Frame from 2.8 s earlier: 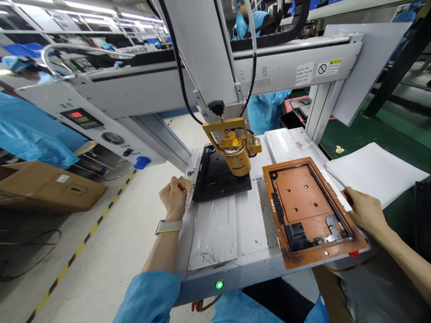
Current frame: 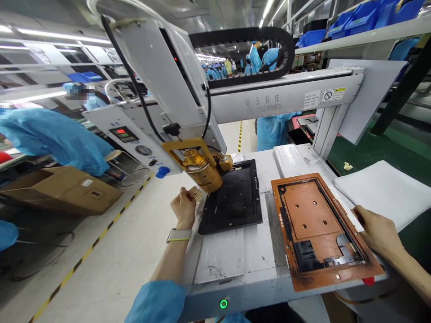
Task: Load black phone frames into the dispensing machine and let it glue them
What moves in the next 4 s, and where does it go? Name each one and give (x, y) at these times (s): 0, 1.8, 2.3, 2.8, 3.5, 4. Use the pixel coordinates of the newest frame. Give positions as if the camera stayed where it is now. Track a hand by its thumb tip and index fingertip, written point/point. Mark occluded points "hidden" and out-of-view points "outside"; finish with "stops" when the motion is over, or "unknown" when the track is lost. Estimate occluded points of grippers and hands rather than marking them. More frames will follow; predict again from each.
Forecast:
left hand: (183, 187)/(191, 197) (179, 187)/(189, 198) (176, 188)/(186, 197) (177, 188)/(187, 197) (252, 220)/(253, 218) (264, 218)/(260, 217)

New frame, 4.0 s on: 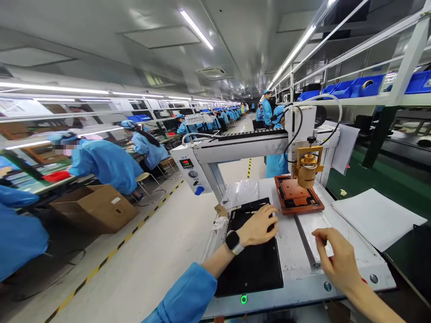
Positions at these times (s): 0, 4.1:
black phone frame: (250, 248) (217, 233)
left hand: (275, 226)/(272, 225) (198, 240)/(199, 253)

